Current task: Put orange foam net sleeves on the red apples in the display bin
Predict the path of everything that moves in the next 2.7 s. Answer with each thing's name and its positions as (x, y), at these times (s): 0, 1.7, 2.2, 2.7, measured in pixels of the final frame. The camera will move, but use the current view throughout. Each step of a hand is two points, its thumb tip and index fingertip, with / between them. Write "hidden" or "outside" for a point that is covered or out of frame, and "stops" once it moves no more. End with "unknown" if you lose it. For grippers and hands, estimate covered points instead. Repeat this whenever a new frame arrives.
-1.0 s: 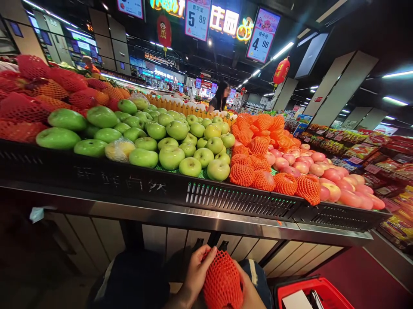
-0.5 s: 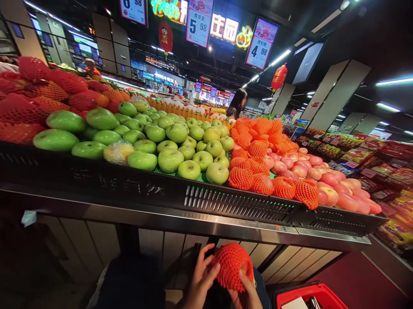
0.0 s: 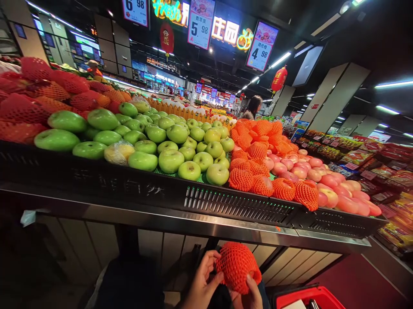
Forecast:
red apple: (236, 267) (214, 280) (211, 276) (218, 273)
orange foam net sleeve: (237, 267) (214, 279) (211, 274) (218, 273)
right hand: (245, 273)/(236, 266) (230, 273)/(226, 273) (229, 265)/(229, 261) (204, 306)/(227, 254)

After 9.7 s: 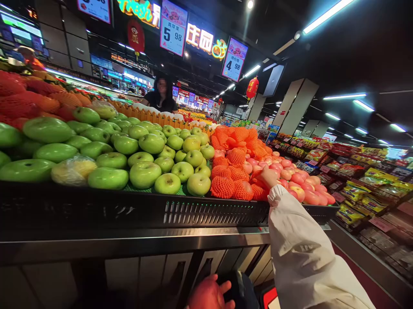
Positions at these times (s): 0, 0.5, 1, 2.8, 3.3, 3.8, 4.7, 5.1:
red apple: hidden hidden (204, 290) outside outside outside (204, 308) outside
orange foam net sleeve: (259, 183) (261, 185) (262, 285) (228, 301) outside outside outside outside
right hand: (254, 173)/(261, 171) (254, 165)/(261, 162) (280, 268)/(273, 250) (239, 290)/(235, 282) (230, 304)/(222, 303) unknown

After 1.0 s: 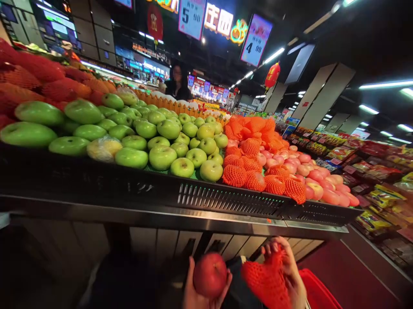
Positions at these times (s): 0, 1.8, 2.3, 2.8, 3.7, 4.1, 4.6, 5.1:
red apple: (210, 275) (191, 302) (192, 300) (193, 303) (209, 291) (208, 292) outside (197, 294)
orange foam net sleeve: (268, 280) (232, 289) (227, 301) (241, 300) outside outside outside (200, 292)
left hand: (193, 262)/(220, 275) (184, 276)/(207, 287) (181, 275)/(206, 284) (181, 275)/(207, 285) (202, 293)/(217, 291) outside/(218, 301) (200, 304)/(216, 299) (186, 271)/(209, 277)
right hand: (288, 266)/(282, 248) (244, 281)/(241, 273) (235, 292)/(227, 289) unknown

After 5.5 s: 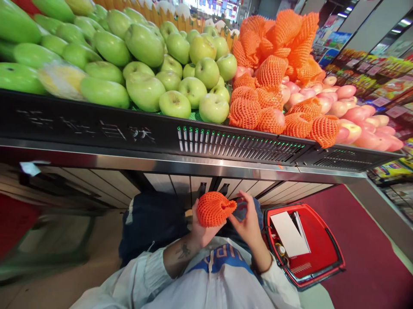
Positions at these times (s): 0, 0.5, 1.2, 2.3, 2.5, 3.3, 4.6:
red apple: (212, 209) (214, 210) (218, 214) (222, 217) (226, 219) (226, 216) (213, 215)
orange foam net sleeve: (215, 209) (216, 210) (220, 215) (223, 218) (227, 220) (225, 217) (213, 214)
left hand: (199, 197)/(219, 200) (200, 197)/(219, 200) (204, 201)/(222, 203) (217, 212)/(224, 205) (219, 214)/(222, 203) (207, 207)/(203, 212) (197, 200)/(212, 198)
right hand: (230, 212)/(236, 196) (230, 223)/(233, 203) (240, 221)/(231, 225) (223, 229)/(225, 208) (220, 233)/(230, 210) (220, 232)/(232, 207) (229, 211)/(223, 204)

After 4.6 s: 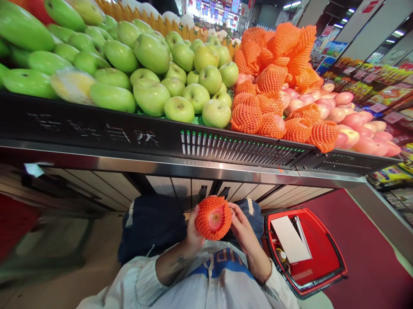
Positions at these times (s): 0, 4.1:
left hand: (198, 203)/(213, 201) (294, 121)/(291, 99)
right hand: (230, 214)/(224, 208) (285, 97)/(294, 87)

